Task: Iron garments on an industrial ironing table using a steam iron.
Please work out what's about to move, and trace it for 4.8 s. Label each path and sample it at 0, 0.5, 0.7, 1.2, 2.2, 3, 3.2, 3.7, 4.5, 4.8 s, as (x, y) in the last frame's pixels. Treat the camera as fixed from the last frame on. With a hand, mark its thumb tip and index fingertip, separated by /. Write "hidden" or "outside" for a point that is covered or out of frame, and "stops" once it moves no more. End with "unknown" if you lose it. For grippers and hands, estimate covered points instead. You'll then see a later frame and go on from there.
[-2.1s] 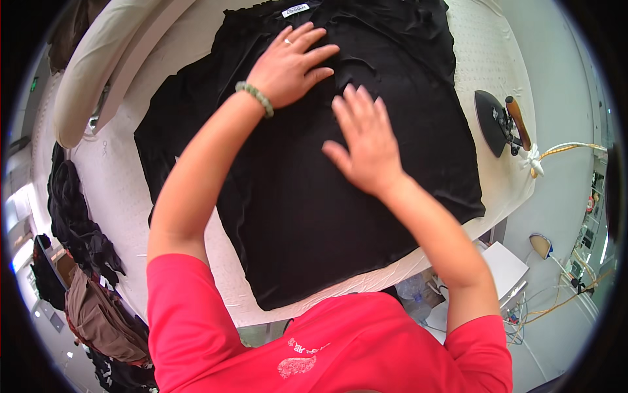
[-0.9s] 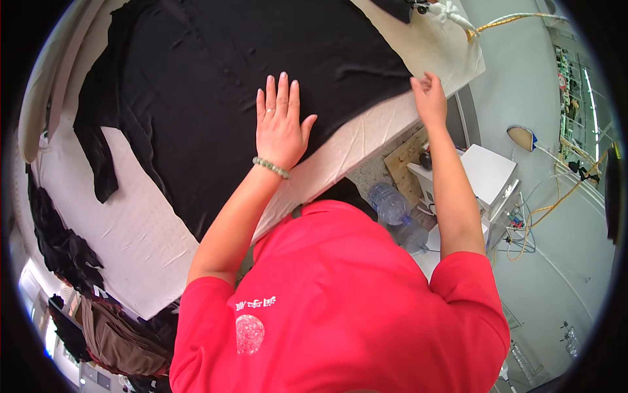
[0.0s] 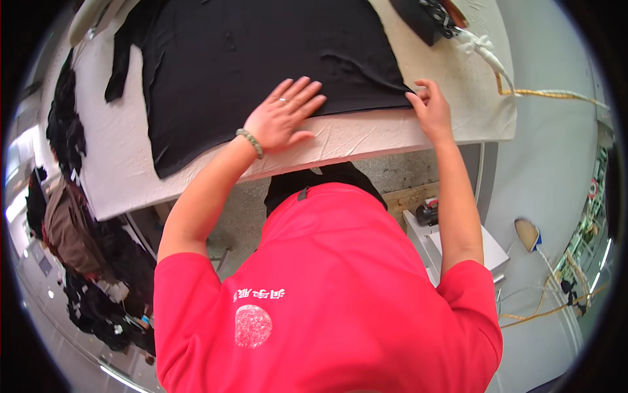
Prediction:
black long-sleeved shirt: (250, 44) (250, 49) (255, 48) (253, 40) (266, 48) (261, 56) (261, 50) (251, 34) stops
steam iron with wooden handle: (430, 16) (430, 16) (430, 16) (430, 16) (430, 16) (430, 16) (430, 16) (430, 16) (436, 27) (425, 11)
left hand: (313, 131)/(321, 94) (311, 131)/(310, 113) (311, 133)/(309, 116) (261, 126)/(266, 98) (154, 148)/(154, 157) (251, 124)/(244, 100) (270, 149)/(269, 124) (251, 121)/(247, 103) (182, 29)/(189, 9) outside
right hand: (408, 97)/(415, 89) (356, 121)/(352, 105) (365, 122)/(363, 107) (413, 100)/(417, 107) (242, 108)/(233, 83) (287, 118)/(281, 91) (289, 151)/(277, 129) (414, 29)/(421, 8) (441, 15)/(456, 18) (425, 2)/(442, 16)

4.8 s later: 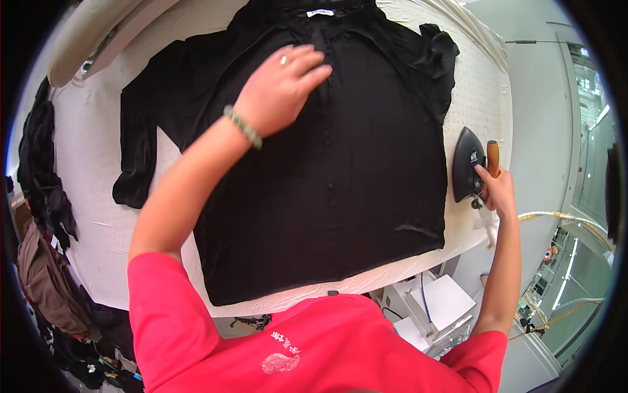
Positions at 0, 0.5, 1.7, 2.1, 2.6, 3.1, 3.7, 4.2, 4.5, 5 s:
black long-sleeved shirt: (319, 147) (314, 139) (307, 142) (307, 141) (305, 147) stops
steam iron with wooden handle: (472, 165) (360, 144) (341, 115) (338, 88) (341, 68) (342, 127) (334, 105) (344, 142) (340, 158) (346, 264)
left hand: (306, 82)/(322, 63) (327, 36)/(319, 20) (311, 35)/(328, 34) (314, 31)/(328, 30) (312, 27)/(322, 24) (309, 26)/(324, 27) (309, 26)/(324, 26) (307, 41)/(318, 22) (288, 215)/(290, 184) (263, 211)/(265, 185)
right hand: (480, 168)/(483, 177) (375, 142)/(378, 143) (353, 97)/(359, 113) (343, 73)/(358, 88) (346, 56)/(363, 56) (357, 129)/(371, 115) (344, 99)/(365, 83) (353, 135)/(371, 123) (347, 169)/(363, 157) (355, 285)/(356, 270)

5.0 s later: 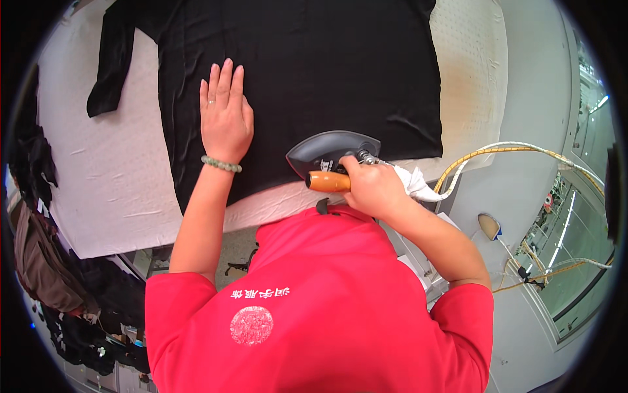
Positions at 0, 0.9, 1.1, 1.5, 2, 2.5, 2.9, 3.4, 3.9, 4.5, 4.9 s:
black long-sleeved shirt: (289, 59) (289, 59) (294, 56) (303, 74) (328, 104) (290, 95) (284, 97) (289, 89) (286, 88) (295, 83) (294, 88)
steam iron with wooden handle: (334, 162) (396, 175) (425, 171) (413, 166) (374, 164) (321, 182) (273, 192) (238, 201) (349, 186) (299, 193) (320, 184)
left hand: (238, 97)/(240, 66) (298, 194)/(295, 183) (320, 171)/(318, 167) (316, 156)/(318, 166) (281, 177)/(278, 178) (190, 207)/(183, 208) (188, 201)/(180, 204) (188, 204)/(174, 200) (190, 206)/(176, 203) (187, 203)/(181, 208) (194, 205)/(186, 201)
right hand: (346, 186)/(345, 166) (396, 195)/(407, 167) (429, 177)/(441, 158) (417, 169)/(425, 154) (379, 169)/(388, 146) (334, 190)/(348, 159) (271, 209)/(285, 178) (243, 220)/(247, 203) (359, 191)/(373, 177) (308, 211)/(312, 186) (331, 206)/(337, 174)

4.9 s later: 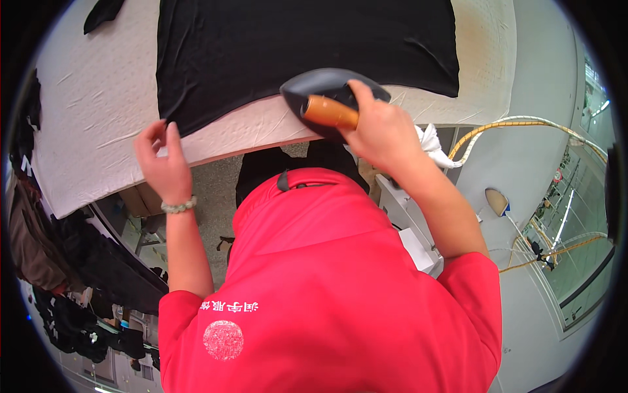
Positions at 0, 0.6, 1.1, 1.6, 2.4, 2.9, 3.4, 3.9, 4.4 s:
black long-sleeved shirt: (304, 20) (304, 20) (304, 20) (304, 20) (304, 20) outside outside outside outside
steam iron with wooden handle: (332, 100) (390, 83) (356, 82) (369, 95) (490, 70) stops
left hand: (176, 124)/(168, 119) (337, 129)/(340, 98) (246, 89)/(238, 57) (292, 71)/(288, 42) (353, 85)/(358, 64) outside outside outside outside
right hand: (344, 127)/(353, 88) (399, 88)/(411, 62) (369, 102)/(373, 83) (388, 102)/(397, 80) (477, 80)/(483, 79) (440, 97)/(438, 104) (442, 96)/(444, 98) (441, 100)/(439, 95) (442, 99)/(443, 93)

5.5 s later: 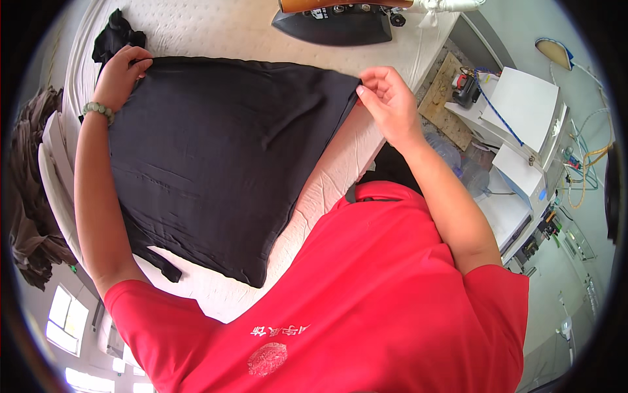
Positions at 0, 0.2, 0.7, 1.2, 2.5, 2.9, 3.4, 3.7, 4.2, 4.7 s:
black long-sleeved shirt: (201, 157) (200, 157) (205, 153) (206, 153) (188, 151) (198, 158) (205, 168) (205, 168) (208, 142) (207, 134)
steam iron with wooden handle: (337, 18) (337, 18) (337, 18) (337, 18) (337, 18) (337, 18) (361, 58) (344, 62) (339, 70) (256, 56)
left hand: (148, 62)/(148, 61) (147, 60)/(147, 59) (145, 59)/(145, 59) (144, 58)/(144, 58) (297, 69)/(242, 53) (348, 92)/(287, 72) (356, 93)/(288, 68) (361, 93)/(290, 61) (166, 53)/(164, 48) (170, 36)/(162, 36)
right hand: (361, 90)/(355, 81) (359, 95)/(351, 85) (353, 87)/(344, 76) (362, 93)/(354, 91) (357, 92)/(365, 97) (361, 74)/(365, 65) (353, 47)/(343, 20) (346, 63)/(346, 35) (350, 85)/(354, 47) (263, 57)/(274, 23)

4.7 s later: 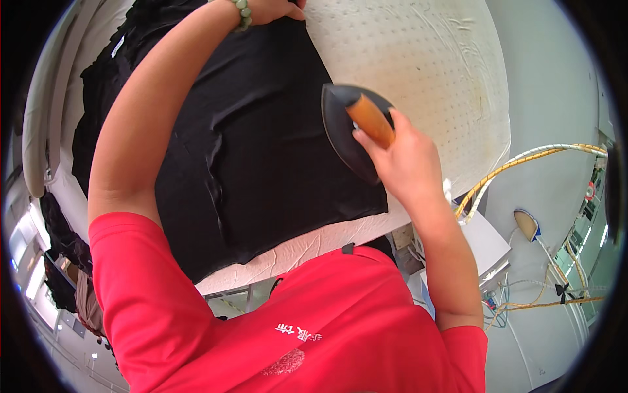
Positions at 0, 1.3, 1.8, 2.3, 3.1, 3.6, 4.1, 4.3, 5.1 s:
black long-sleeved shirt: (235, 128) (222, 150) (215, 149) (222, 146) (197, 152) (203, 139) (196, 162) (206, 176) (218, 182)
steam iron with wooden handle: (359, 128) (326, 187) (339, 204) (417, 77) (423, 103) (423, 103) (423, 103) (423, 103) hidden
left hand: (300, 18)/(292, 9) (301, 218)/(313, 228) (304, 228)/(316, 237) (301, 230)/(308, 233) (204, 278)/(204, 278) (216, 279)/(220, 275) (138, 203)/(147, 204) (98, 162)/(103, 163) (112, 178)/(113, 171)
right hand: (364, 134)/(390, 113) (336, 173)/(346, 142) (334, 186)/(344, 164) (420, 65)/(431, 53) (463, 162)/(463, 164) (230, 282)/(230, 282) (223, 281)/(221, 280) (236, 293)/(234, 289) (230, 271)/(229, 272)

